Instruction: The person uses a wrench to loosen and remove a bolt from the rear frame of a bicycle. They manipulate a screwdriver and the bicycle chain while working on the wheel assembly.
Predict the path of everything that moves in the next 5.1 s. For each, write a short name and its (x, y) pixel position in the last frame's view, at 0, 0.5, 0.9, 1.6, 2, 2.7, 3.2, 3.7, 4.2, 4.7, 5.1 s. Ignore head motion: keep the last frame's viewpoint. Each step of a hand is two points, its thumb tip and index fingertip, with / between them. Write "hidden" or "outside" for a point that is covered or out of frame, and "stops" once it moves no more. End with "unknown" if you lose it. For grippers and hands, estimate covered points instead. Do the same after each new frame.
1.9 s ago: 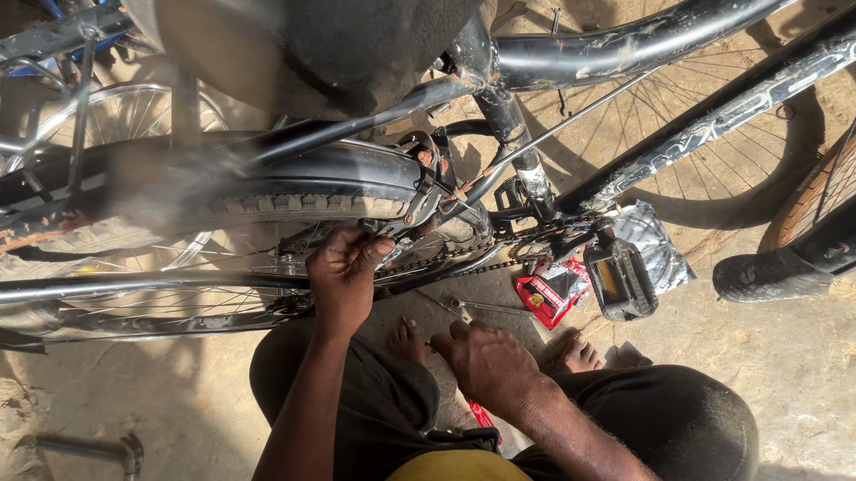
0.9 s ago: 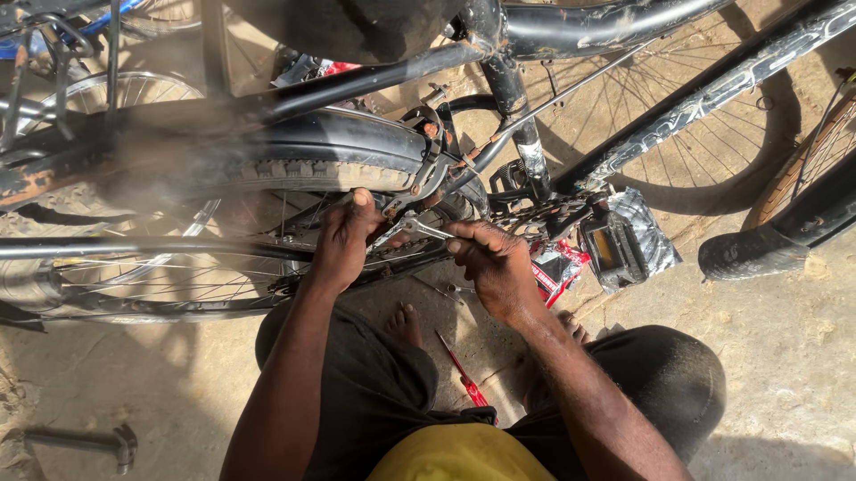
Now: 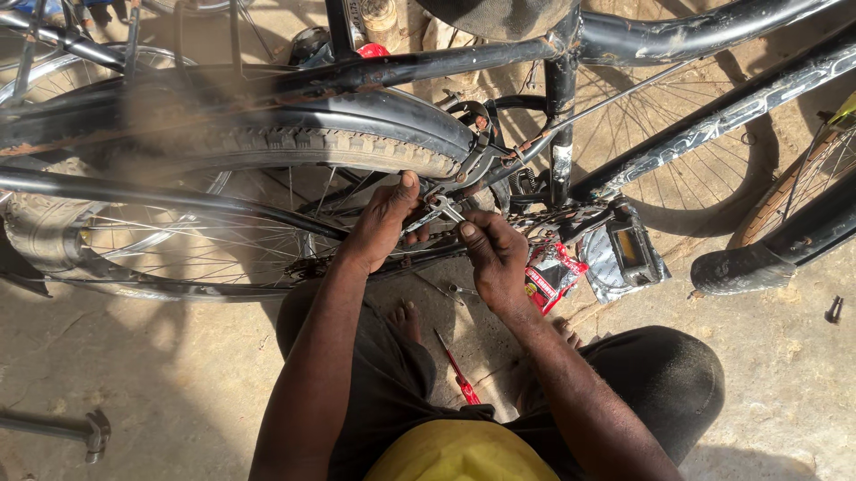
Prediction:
small silver wrench: (452, 212) (450, 210) (450, 206) (451, 206) (451, 202) (447, 206) (540, 193) (561, 195) (541, 197) (506, 208) (431, 214)
left hand: (404, 177)/(425, 215) (405, 176)/(429, 217) (405, 174)/(431, 209) (407, 174)/(417, 212) (404, 175)/(425, 210) (407, 173)/(428, 206) (402, 181)/(414, 202) (405, 175)/(441, 195) (409, 174)/(438, 199) (410, 172)/(436, 201) (399, 172)/(425, 203)
right hand: (464, 226)/(461, 222) (459, 222)/(456, 210) (459, 220)/(454, 207) (462, 225)/(456, 210) (456, 224)/(453, 215) (451, 212)/(438, 229) (556, 210)/(536, 228) (576, 212)/(557, 226) (558, 213)/(543, 224) (520, 222)/(513, 230) (438, 230)/(433, 242)

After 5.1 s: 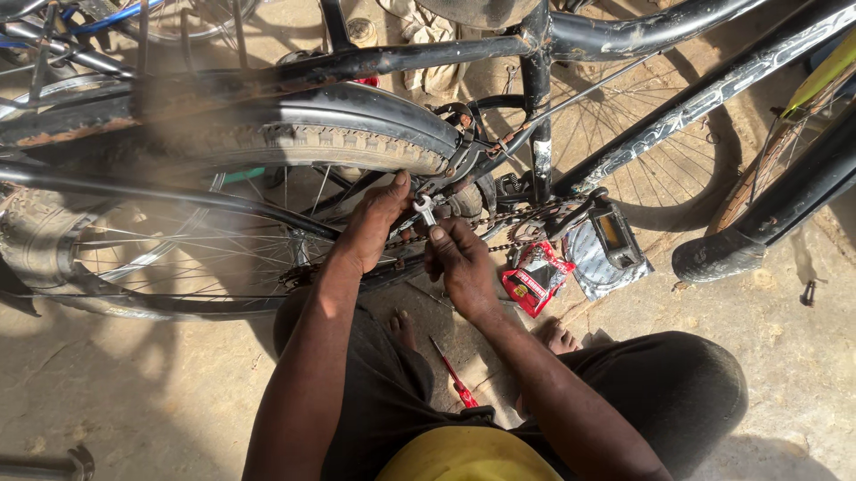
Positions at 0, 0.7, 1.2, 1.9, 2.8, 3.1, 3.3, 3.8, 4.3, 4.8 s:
small silver wrench: (428, 215) (410, 223) (425, 220) (421, 178) (461, 169) (400, 235) (415, 222) (496, 190) (472, 197) (463, 226)
left hand: (397, 174)/(422, 205) (397, 170)/(430, 211) (402, 173)/(404, 213) (404, 182)/(432, 187) (401, 173)/(434, 196) (390, 181)/(427, 190) (394, 178)/(432, 192) (394, 172)/(425, 175) (389, 171)/(427, 202) (387, 172)/(433, 198)
right hand: (436, 229)/(430, 242) (440, 205)/(405, 235) (438, 196)/(423, 253) (414, 186)/(426, 177) (457, 159)/(468, 158) (361, 278)/(365, 269) (373, 273)/(386, 264) (441, 212)/(453, 209) (414, 191)/(426, 193) (438, 261)/(421, 243)

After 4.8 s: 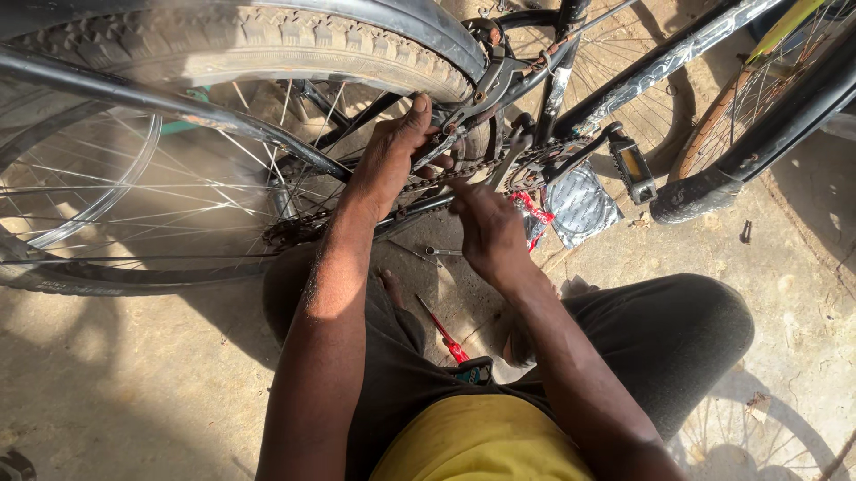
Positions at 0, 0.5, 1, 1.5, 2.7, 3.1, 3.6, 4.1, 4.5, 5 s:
small silver wrench: (506, 163) (474, 185) (456, 153) (473, 144) hidden (494, 295) stops
worn black brake pad: hidden hidden hidden hidden (411, 137) (394, 174) hidden hidden hidden hidden
red plastic packet: (531, 219) (531, 219) (531, 219) (531, 219) (531, 219) (531, 219) (548, 200) (523, 207) (534, 209) (534, 209)
left hand: (417, 103)/(448, 141) (421, 107)/(454, 145) (424, 103)/(458, 146) (422, 103)/(448, 149) (436, 145)/(432, 146) (441, 161)/(435, 142) (496, 206)/(488, 179) (479, 204)/(470, 184) (492, 237)/(480, 238) (514, 234)/(505, 219)
right hand: (461, 208)/(446, 188) (495, 207)/(493, 182) (460, 175)/(442, 175) (492, 140)/(492, 159) (464, 256)/(462, 215) (509, 265)/(507, 256) (487, 223)/(497, 216) (478, 222)/(472, 222) (482, 258)/(477, 254) (525, 234)/(504, 242)

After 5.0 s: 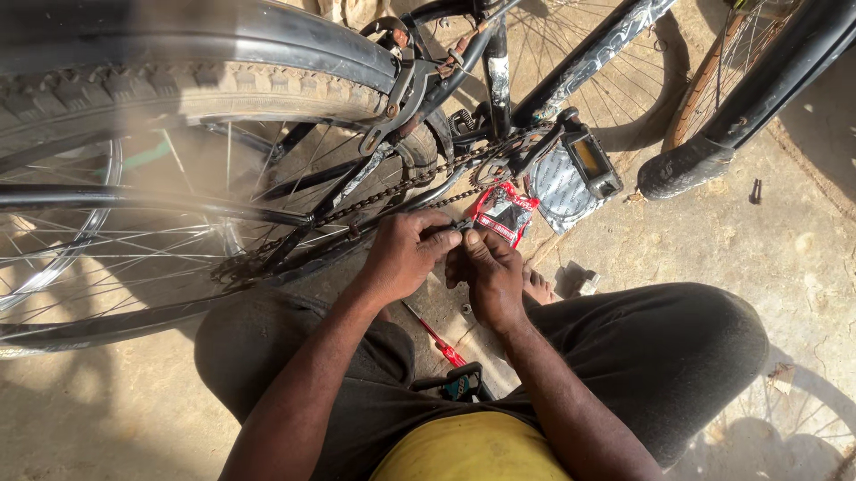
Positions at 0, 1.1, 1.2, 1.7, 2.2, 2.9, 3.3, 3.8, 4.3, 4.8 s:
new black brake pad: hidden hidden hidden (517, 216) (453, 233) (450, 237) (446, 243) (447, 233) (440, 227) (309, 153)
left hand: (458, 234)/(452, 218) (441, 255)/(434, 219) (445, 256)/(437, 221) (443, 254)/(434, 220) (449, 218)/(440, 205) (461, 233)/(451, 237) (457, 233)/(444, 233) (455, 233)/(439, 230) (445, 229)/(432, 230) (317, 178)/(313, 158)
right hand: (473, 231)/(456, 242) (518, 242)/(525, 236) (506, 242)/(513, 230) (508, 217)/(520, 214) (460, 237)/(458, 224) (471, 241)/(461, 225) (465, 230)/(451, 226) (472, 227)/(451, 230) (456, 239)/(448, 233) (426, 257)/(419, 248)

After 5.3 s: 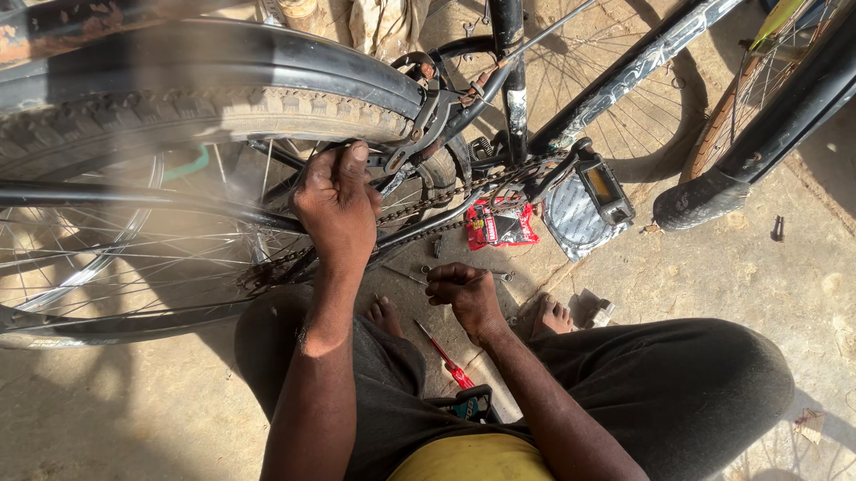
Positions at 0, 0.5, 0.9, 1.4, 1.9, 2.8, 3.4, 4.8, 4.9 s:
new black brake pad: (348, 146) (356, 147) (366, 143) (360, 141) (360, 142) (361, 140) (364, 141) (361, 150) (361, 150)
left hand: (367, 150)/(370, 160) (368, 149)/(369, 150) (370, 160)/(376, 145) (365, 155)/(375, 142) (363, 155)/(377, 145) (360, 155)/(376, 142) (364, 156)/(371, 144) (364, 159)/(360, 152) (359, 160)/(360, 150)
right hand: (433, 283)/(431, 277) (430, 228)/(424, 227) (400, 169)/(399, 168) (389, 172)/(387, 169) (385, 171)/(392, 162) (387, 154)/(405, 172) (387, 166)/(400, 164) (382, 170)/(388, 163) (385, 161)/(396, 166)

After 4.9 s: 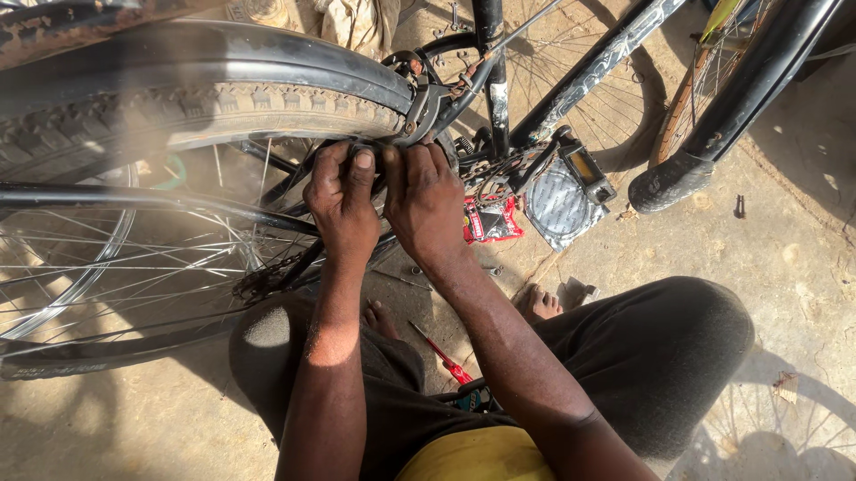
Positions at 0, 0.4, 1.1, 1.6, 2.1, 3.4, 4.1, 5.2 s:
new black brake pad: (364, 146) (362, 147) (378, 163) hidden hidden (370, 140) stops
left hand: (364, 154)/(361, 147) (356, 159)/(359, 151) (374, 168)/(360, 152) (372, 178)/(368, 204) (356, 208)/(368, 187) (373, 143)/(381, 151) (373, 143)/(385, 148) (374, 142)/(386, 144)
right hand: (388, 155)/(399, 159) (390, 179)/(403, 161) (396, 180)/(407, 178) (449, 339)/(444, 340) (418, 384)/(407, 392) (394, 159)/(404, 157) (394, 149)/(409, 153) (404, 156)/(420, 164)

